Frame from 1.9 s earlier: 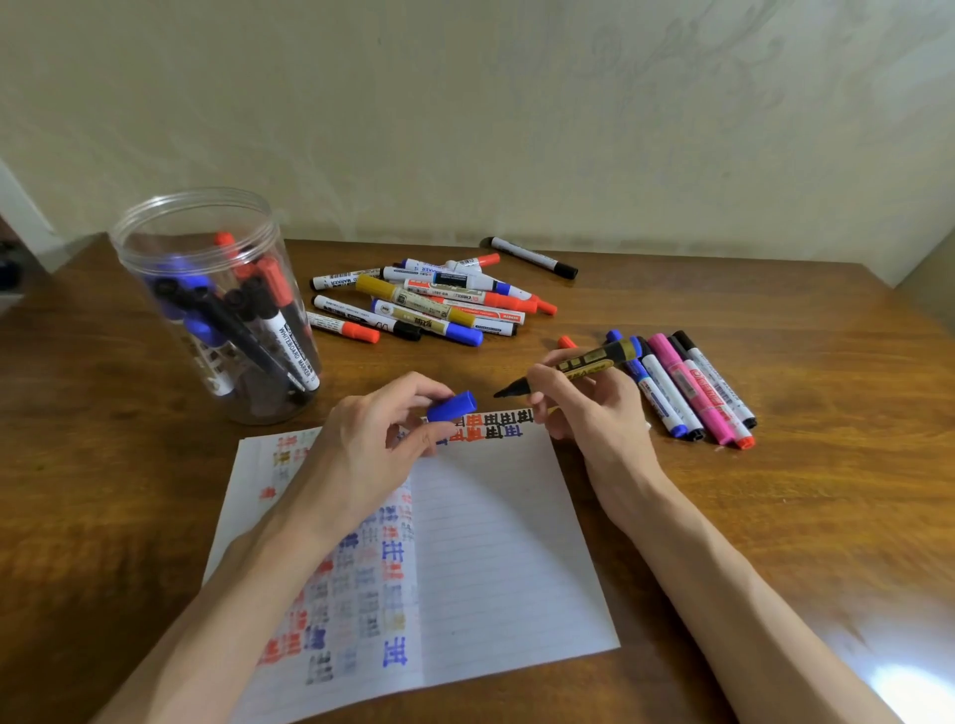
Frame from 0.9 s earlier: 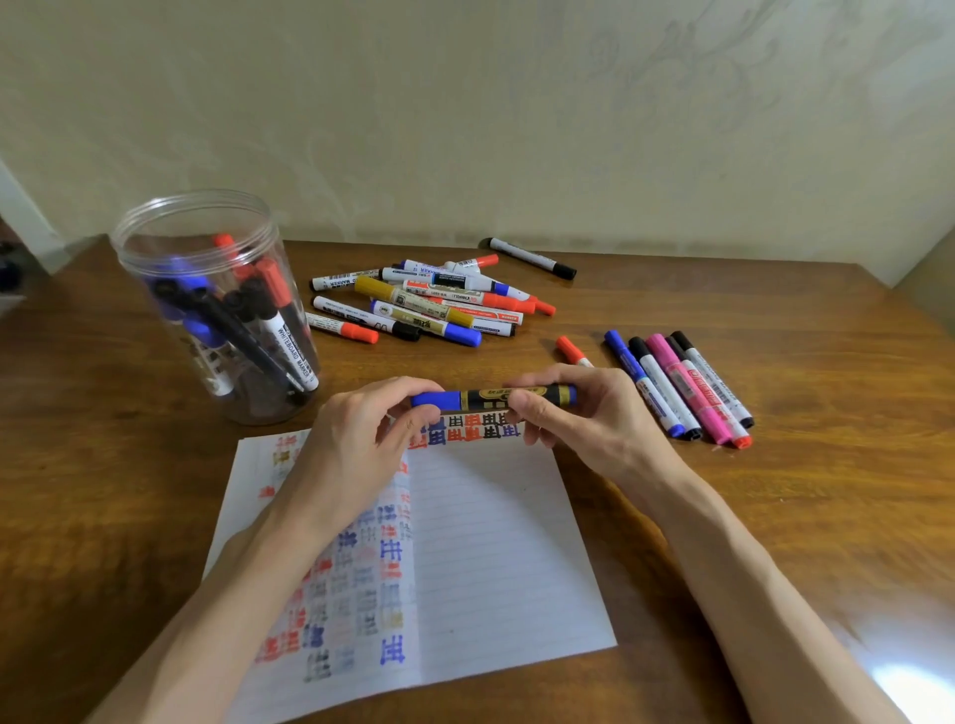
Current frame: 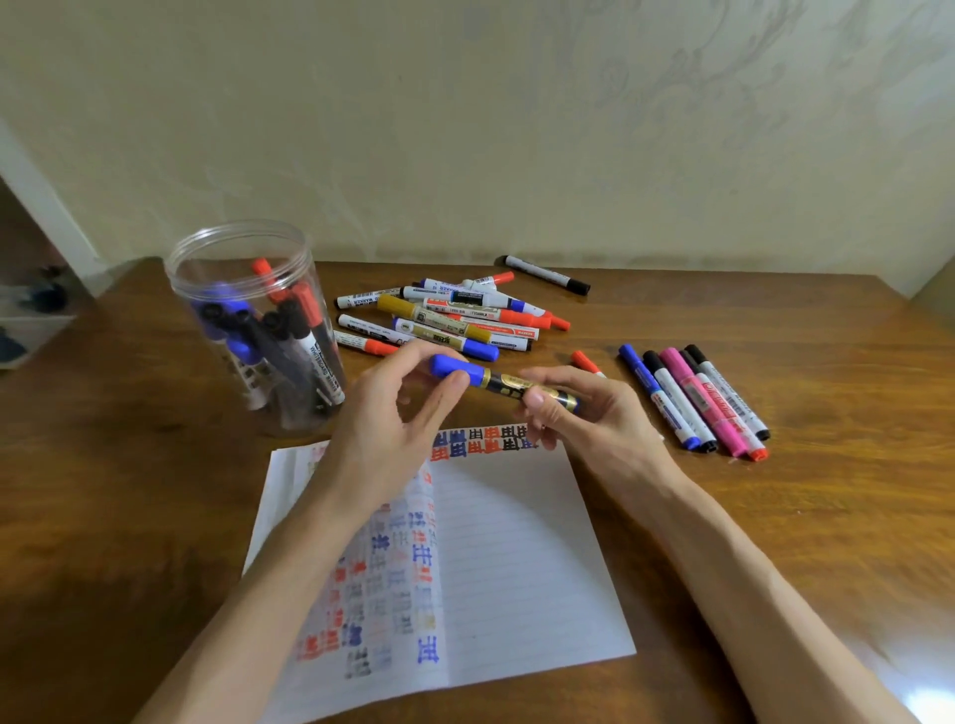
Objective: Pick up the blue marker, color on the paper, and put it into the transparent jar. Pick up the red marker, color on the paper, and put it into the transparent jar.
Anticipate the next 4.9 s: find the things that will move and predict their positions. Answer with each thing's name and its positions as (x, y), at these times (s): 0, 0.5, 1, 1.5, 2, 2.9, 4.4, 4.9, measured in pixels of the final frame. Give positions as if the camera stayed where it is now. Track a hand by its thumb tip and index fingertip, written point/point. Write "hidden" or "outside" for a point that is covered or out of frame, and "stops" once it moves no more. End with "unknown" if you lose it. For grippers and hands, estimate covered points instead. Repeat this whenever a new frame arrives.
black and gold blue-ink marker: (507, 385) (363, 228) (205, 189) (208, 197) (234, 249) hidden hidden hidden
rounded blue marker cap: (457, 370) (327, 170) (156, 115) (155, 133) (207, 199) hidden hidden hidden
white-barreled red marker: (364, 345) (364, 345) (364, 345) (364, 345) (364, 345) (364, 345) (364, 350) (396, 362)
red marker cap: (382, 349) (382, 349) (382, 349) (382, 349) (382, 349) (382, 349) hidden (433, 384)
left hand: (466, 377)/(467, 368) (344, 190)/(346, 179) (159, 122)/(153, 70) (171, 146)/(123, 92) (214, 209)/(186, 165) (311, 318)/(256, 271) (421, 386)/(377, 326) (485, 398)/(421, 346)
right hand: (535, 399)/(520, 377) (423, 512)/(416, 481) (406, 543)/(401, 495) (407, 542)/(401, 493) (409, 543)/(403, 495) (409, 543)/(403, 495) (479, 436)/(477, 418) (498, 418)/(496, 398)

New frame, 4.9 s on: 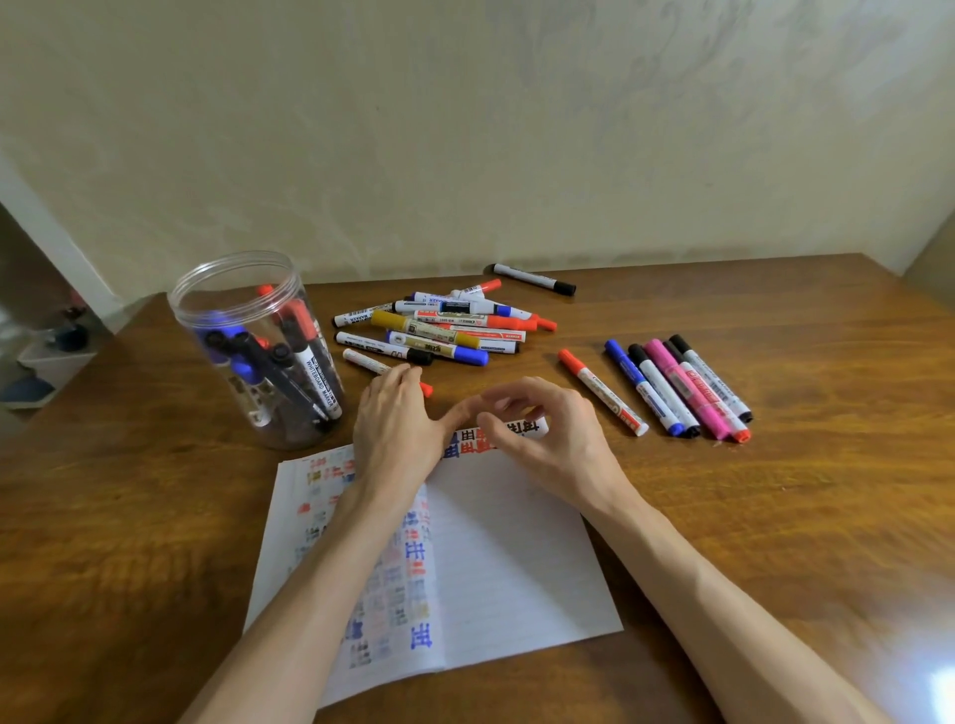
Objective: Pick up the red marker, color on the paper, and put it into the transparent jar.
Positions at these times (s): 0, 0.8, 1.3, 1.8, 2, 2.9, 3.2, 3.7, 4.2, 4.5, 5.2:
white-barreled red marker: (386, 372) (395, 378) (455, 391) (491, 393) (519, 378) (529, 387) (536, 388) (566, 372) (588, 380) stops
red marker cap: (424, 390) (425, 381) (425, 374) (458, 409) (481, 418) (477, 424) (478, 422) (431, 421) (427, 434) stops
left hand: (474, 399)/(412, 355) (432, 405)/(415, 378) (430, 367)/(432, 352) (459, 419)/(460, 384) (482, 427)/(491, 407) (477, 420)/(490, 449) (482, 426)/(494, 428) (427, 416)/(440, 443) (442, 431)/(442, 432) (446, 434)/(445, 426) (446, 442)/(445, 429)
right hand: (483, 417)/(481, 398) (497, 406)/(495, 395) (492, 385)/(484, 409) (516, 379)/(520, 359) (517, 372)/(566, 324) (491, 384)/(494, 413) (488, 386)/(489, 423) (530, 369)/(534, 402) (545, 394)/(558, 407) stops

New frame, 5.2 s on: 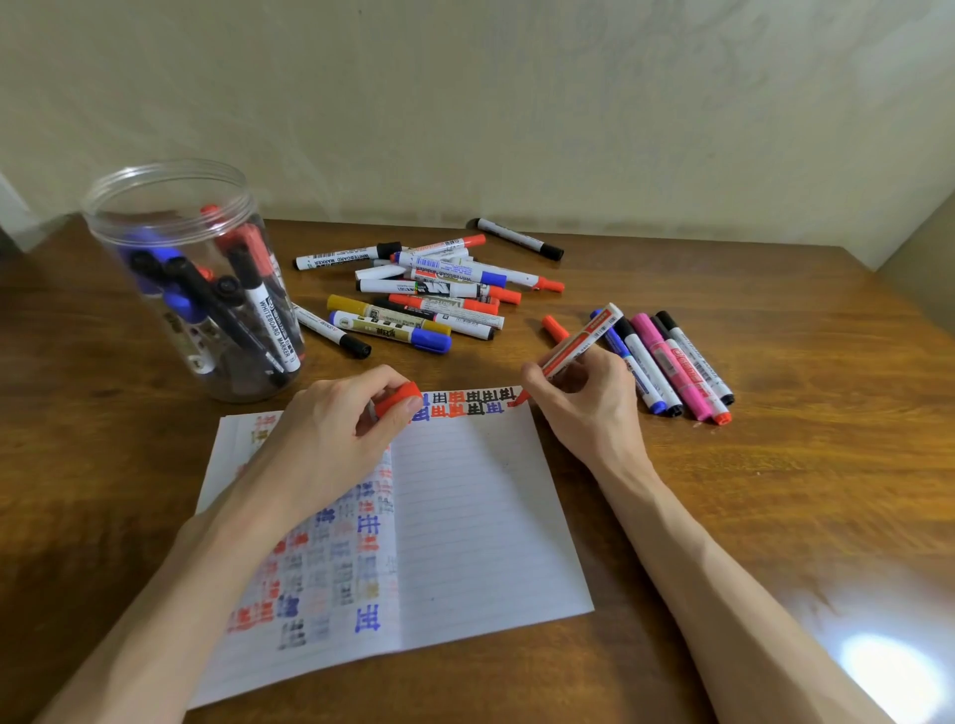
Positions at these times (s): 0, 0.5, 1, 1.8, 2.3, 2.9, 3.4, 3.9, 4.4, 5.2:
white-barreled red marker: (569, 352) (563, 355) (573, 350) (567, 354) (571, 351) (574, 350) (556, 346) (515, 365) (482, 375) (466, 382)
left hand: (419, 404)/(418, 391) (419, 403)/(417, 390) (417, 401)/(416, 392) (418, 401)/(417, 393) (418, 400)/(415, 390) (417, 394)/(415, 385) (423, 409)/(412, 377) (432, 415)/(422, 384) (426, 405)/(428, 377) (416, 392)/(417, 365)
right hand: (526, 365)/(538, 381) (519, 366)/(533, 377) (532, 359)/(541, 377) (523, 366)/(535, 377) (528, 366)/(539, 377) (532, 365)/(542, 379) (505, 346)/(507, 357) (491, 362)/(475, 367) (494, 357)/(491, 370) (470, 391)/(475, 383)

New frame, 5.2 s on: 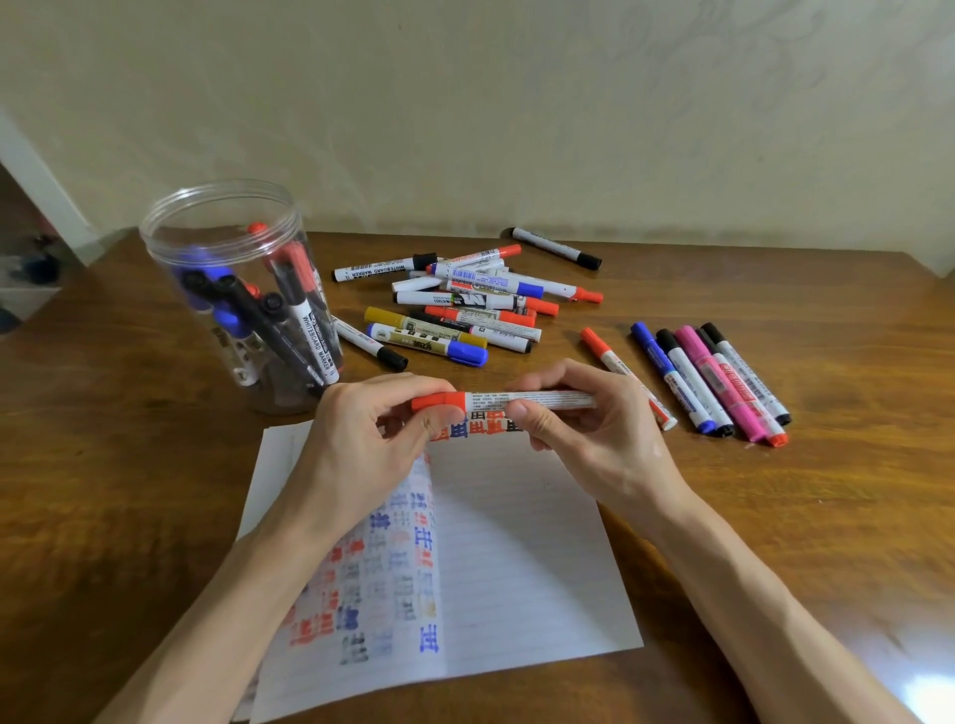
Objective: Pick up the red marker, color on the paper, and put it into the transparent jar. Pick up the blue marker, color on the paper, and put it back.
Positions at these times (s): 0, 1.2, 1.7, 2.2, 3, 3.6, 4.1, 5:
white-barreled red marker: (507, 400) (192, 187) (241, 249) hidden hidden hidden hidden hidden
red marker cap: (439, 403) (141, 129) (209, 204) hidden hidden hidden hidden hidden
white and gold blue-ink marker: (427, 343) (427, 343) (427, 343) (427, 343) (427, 343) (425, 350) (453, 347) (544, 378)
blue marker cap with clip: (467, 354) (467, 354) (467, 354) (467, 354) (467, 354) (465, 367) (490, 348) (478, 401)
left hand: (458, 411)/(457, 382) (170, 157)/(113, 97) (187, 190)/(196, 162) (291, 252)/(251, 218) (437, 307)/(408, 262) (481, 377)/(479, 325) (503, 361)/(499, 328) (501, 418)/(495, 384)
right hand: (512, 410)/(516, 401) (413, 495)/(417, 435) (408, 515)/(406, 476) (409, 516)/(407, 476) (426, 487)/(425, 447) (514, 393)/(515, 373) (529, 374)/(529, 382) (520, 361)/(518, 413)

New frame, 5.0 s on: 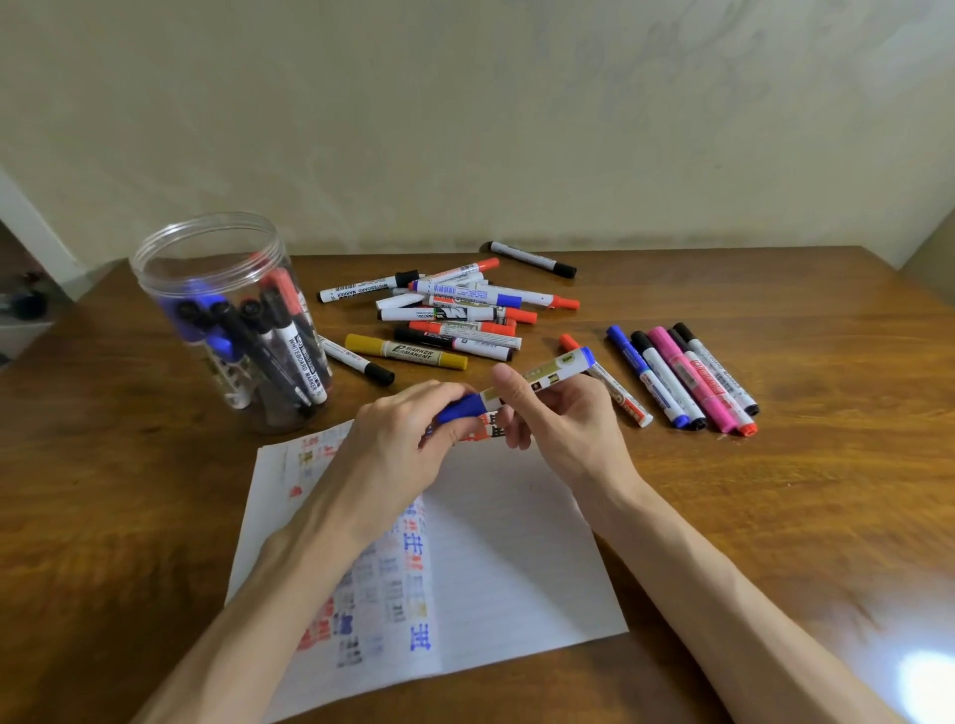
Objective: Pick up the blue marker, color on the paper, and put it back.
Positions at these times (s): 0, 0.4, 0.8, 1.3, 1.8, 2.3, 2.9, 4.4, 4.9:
white and gold blue-ink marker: (521, 384) (528, 378) (539, 376) (509, 382) (525, 376) (507, 383) (515, 380) (601, 349) (547, 369)
blue marker cap with clip: (460, 409) (466, 408) (478, 415) (453, 412) (458, 409) (451, 409) (449, 409) (371, 386) (383, 430)
left hand: (482, 423)/(476, 392) (480, 413)/(494, 413) (477, 410)/(495, 440) (474, 427)/(475, 418) (464, 412)/(477, 436) (467, 419)/(468, 415) (463, 413)/(481, 416) (383, 386)/(400, 397) (401, 432)/(410, 446)
right hand: (497, 369)/(499, 418) (504, 370)/(497, 401) (510, 378)/(502, 403) (485, 373)/(481, 410) (495, 376)/(485, 391) (481, 368)/(479, 415) (482, 379)/(479, 401) (566, 329)/(566, 382) (506, 370)/(505, 386)

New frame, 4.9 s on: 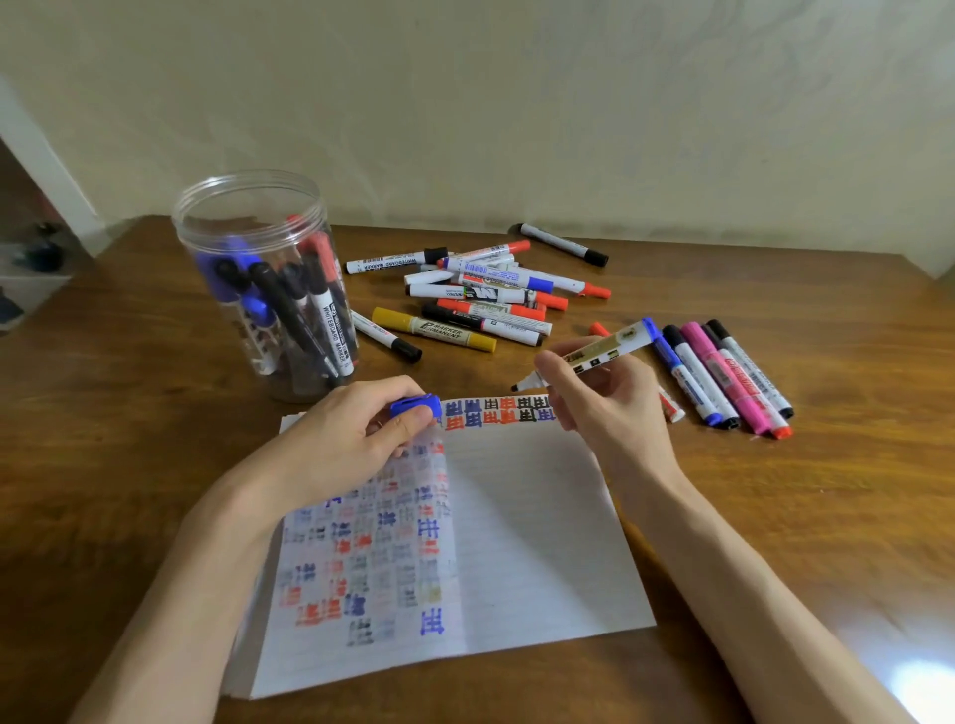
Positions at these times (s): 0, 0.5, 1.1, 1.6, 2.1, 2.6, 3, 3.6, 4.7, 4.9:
white and gold blue-ink marker: (588, 355) (520, 367) (509, 382) (511, 382) (517, 380) (511, 380) (512, 380) (515, 379) (515, 383) (541, 369)
blue marker cap with clip: (416, 406) (419, 397) (423, 384) (423, 387) (423, 388) (424, 390) stops
left hand: (434, 409)/(441, 424) (436, 395)/(438, 414) (439, 390)/(441, 394) (439, 390)/(439, 392) (440, 392)/(441, 390) (440, 395)/(441, 389) (440, 397)/(441, 388) (440, 397)/(443, 389) (440, 401)/(444, 384) (439, 410)/(449, 383)
right hand: (545, 353)/(542, 370) (477, 381)/(483, 396) (471, 396)/(472, 411) (475, 397)/(474, 411) (480, 397)/(479, 412) (473, 405)/(479, 416) (472, 393)/(473, 410) (478, 395)/(479, 413) (479, 401)/(489, 425) (497, 381)/(497, 387)

